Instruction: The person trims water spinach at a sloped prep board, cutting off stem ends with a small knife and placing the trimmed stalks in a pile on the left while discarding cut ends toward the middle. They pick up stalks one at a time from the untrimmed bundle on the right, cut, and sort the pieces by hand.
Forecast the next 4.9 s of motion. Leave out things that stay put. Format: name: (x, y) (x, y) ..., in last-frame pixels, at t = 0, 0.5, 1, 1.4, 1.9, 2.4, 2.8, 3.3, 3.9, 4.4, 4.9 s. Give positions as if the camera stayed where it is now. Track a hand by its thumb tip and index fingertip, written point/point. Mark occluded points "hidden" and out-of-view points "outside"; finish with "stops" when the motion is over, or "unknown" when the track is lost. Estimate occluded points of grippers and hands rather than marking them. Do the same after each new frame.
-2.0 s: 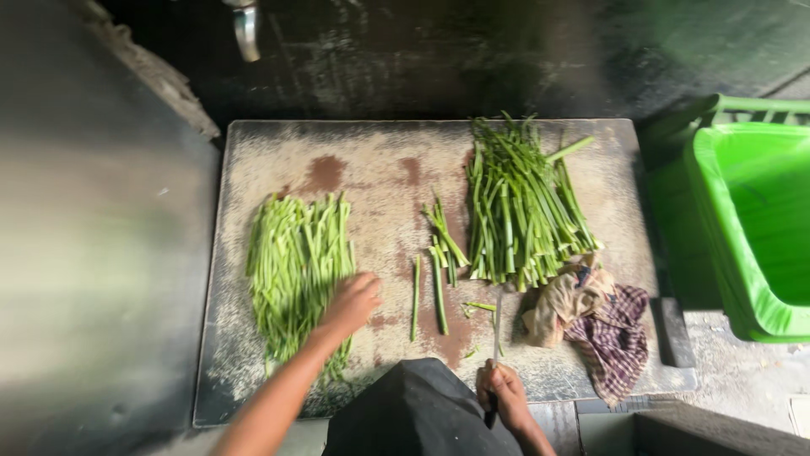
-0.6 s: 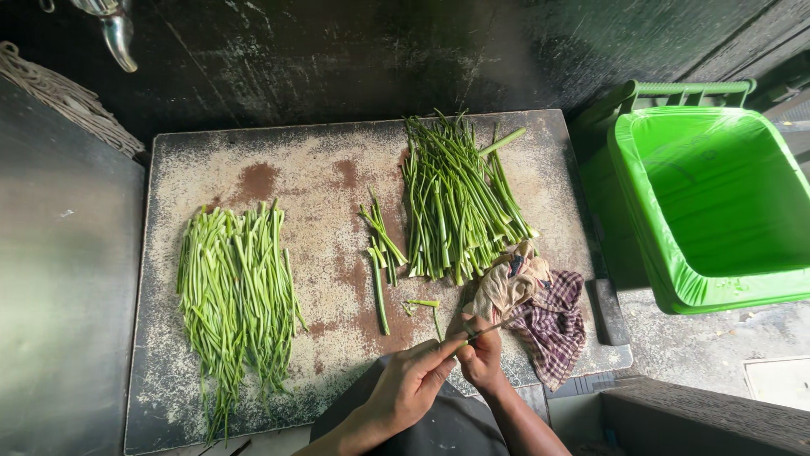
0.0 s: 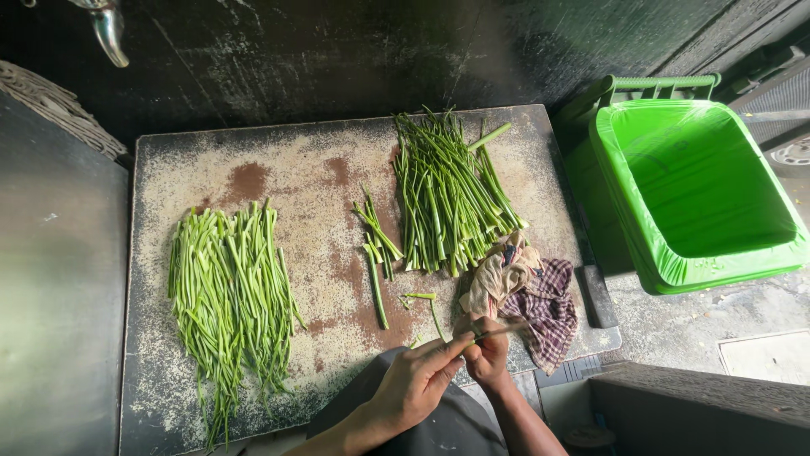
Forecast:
kitchen knife: (496, 332) (490, 336) (486, 318) (461, 307) (432, 319) (412, 339) (434, 313) (426, 321) (418, 329) (345, 351) (345, 396)
thin green stalk: (466, 342) (461, 342) (458, 340) (449, 338) (444, 328) (436, 327) (439, 320) (439, 320) (431, 330) (383, 342) (307, 324)
left hand: (461, 363)/(471, 333) (463, 362)/(473, 330) (450, 360)/(457, 337) (442, 357)/(447, 331) (436, 355)/(434, 349) (426, 358)/(428, 328) (423, 359)/(425, 348) (421, 363)/(424, 347) (418, 366)/(423, 344) (383, 293)/(390, 310) (297, 276)/(320, 293)
right hand: (470, 354)/(466, 338) (472, 351)/(462, 344) (455, 347)/(450, 344) (455, 339)/(443, 342) (441, 334)/(438, 344) (431, 342)/(422, 346) (432, 340)/(426, 346) (428, 347)/(425, 349) (427, 343)/(427, 353) (390, 358)/(403, 367) (388, 388)/(408, 390)

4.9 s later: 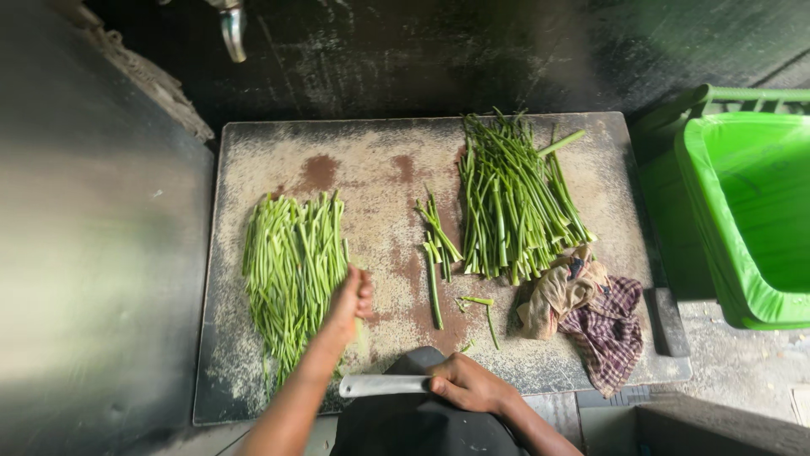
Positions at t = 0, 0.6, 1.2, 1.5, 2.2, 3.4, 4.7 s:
kitchen knife: (390, 384) (485, 341) (479, 311) (506, 285) (507, 300) (469, 333) (442, 331)
thick green stalk: (433, 288) (436, 287) (434, 268) (511, 323) (517, 331) (506, 324) (475, 344)
left hand: (351, 263)/(370, 282) (438, 305)/(441, 295) (425, 262)/(420, 266) (481, 338)/(483, 295) (499, 353)/(505, 312) (485, 358)/(489, 318) (468, 309)/(478, 322)
right hand: (434, 382)/(451, 387) (498, 369)/(495, 388) (483, 344)/(480, 354) (494, 330)/(485, 315) (510, 336)/(497, 331) (497, 337)/(488, 343) (475, 346)/(473, 360)

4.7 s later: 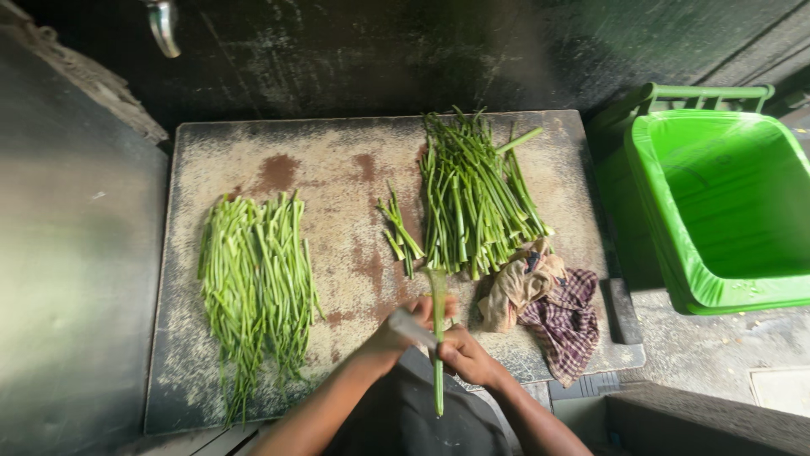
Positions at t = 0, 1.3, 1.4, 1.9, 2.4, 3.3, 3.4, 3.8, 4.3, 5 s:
kitchen knife: (415, 331) (486, 289) (485, 293) (468, 317) (477, 304) (445, 318) (450, 314) (432, 328) (384, 328) (400, 336)
thick green stalk: (439, 342) (460, 318) (464, 322) (471, 328) (472, 322) (465, 319) (468, 318) (463, 321) (420, 336) (351, 299)
left hand: (438, 308)/(448, 320) (447, 334)/(462, 301) (454, 338)/(469, 302) (466, 348)/(471, 323) (456, 359)/(459, 316) (446, 365)/(449, 338) (445, 364)/(448, 334) (442, 362)/(440, 356) (429, 290)/(444, 299) (363, 275)/(361, 271)
right hand: (446, 345)/(446, 359) (466, 326)/(460, 315) (468, 329)/(463, 318) (477, 328)/(464, 332) (474, 330)/(462, 337) (456, 337)/(453, 348) (460, 334)/(454, 347) (446, 344)/(446, 352) (428, 341)/(434, 355) (429, 356)/(440, 377)

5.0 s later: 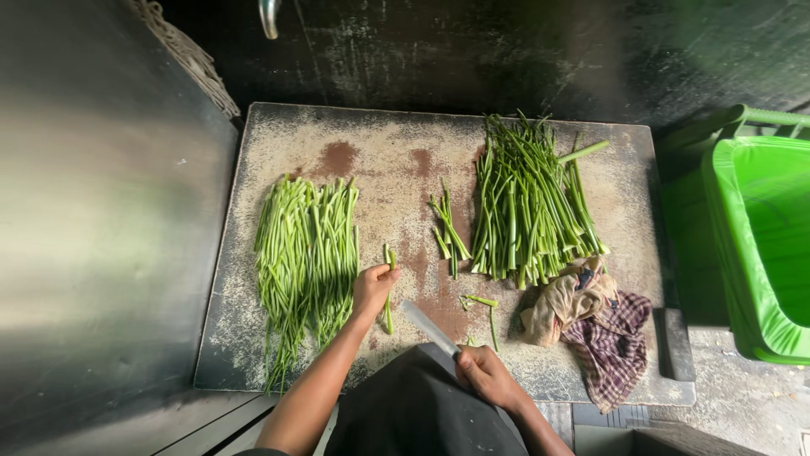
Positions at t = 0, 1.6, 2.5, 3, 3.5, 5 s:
kitchen knife: (433, 332) (500, 275) hidden hidden (448, 321) (525, 321)
thick green stalk: (389, 289) (467, 328) hidden hidden hidden (542, 332)
left hand: (404, 267)/(402, 263) (469, 339)/(473, 314) unknown
right hand: (461, 356)/(468, 379) (477, 316)/(479, 317) (486, 333)/(490, 340) (498, 319)/(493, 333) (474, 332)/(472, 336) (515, 350)/(497, 345)

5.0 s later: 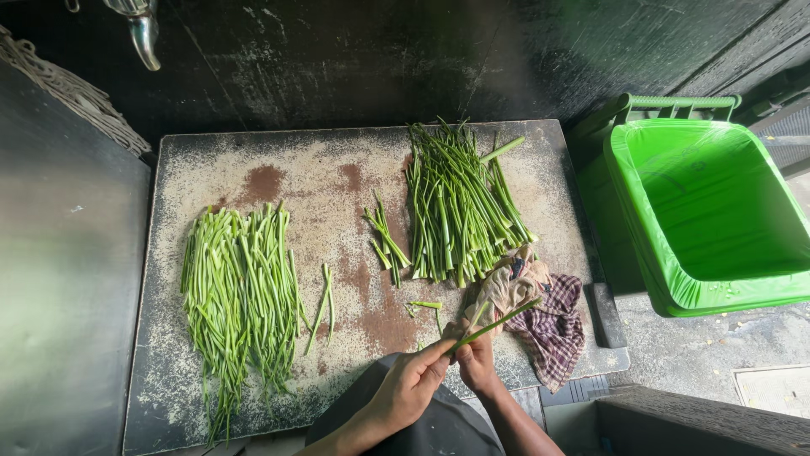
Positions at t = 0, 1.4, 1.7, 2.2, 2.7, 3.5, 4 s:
kitchen knife: (473, 320) (371, 351) (357, 366) (365, 359) (413, 348) (452, 338) (467, 316)
thick green stalk: (487, 328) (406, 347) (388, 348) (285, 259) hidden hidden hidden
green stalk with wide pale base: (394, 246) (394, 246) (394, 246) (394, 246) (394, 246) (392, 255) (467, 332)
left hand: (448, 360)/(459, 337) (398, 310)/(415, 315) (380, 285)/(388, 293) (296, 233)/(286, 233) (337, 320)/(361, 299) (380, 262)/(389, 258) (443, 358)/(451, 328)
right hand: (466, 350)/(451, 348) (409, 365)/(421, 385) (390, 387)/(413, 389) (390, 381)/(406, 396) (431, 378)/(435, 400) (454, 368)/(449, 388) (452, 354)/(450, 336)

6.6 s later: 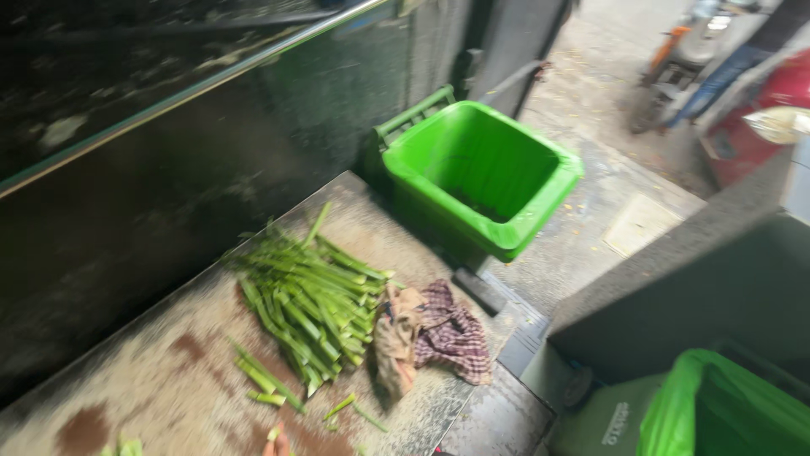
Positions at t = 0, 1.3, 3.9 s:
kitchen knife: hidden (362, 387) (282, 410)
left hand: (284, 417)/(275, 399) (356, 438)/(351, 411) (315, 416)/(316, 400)

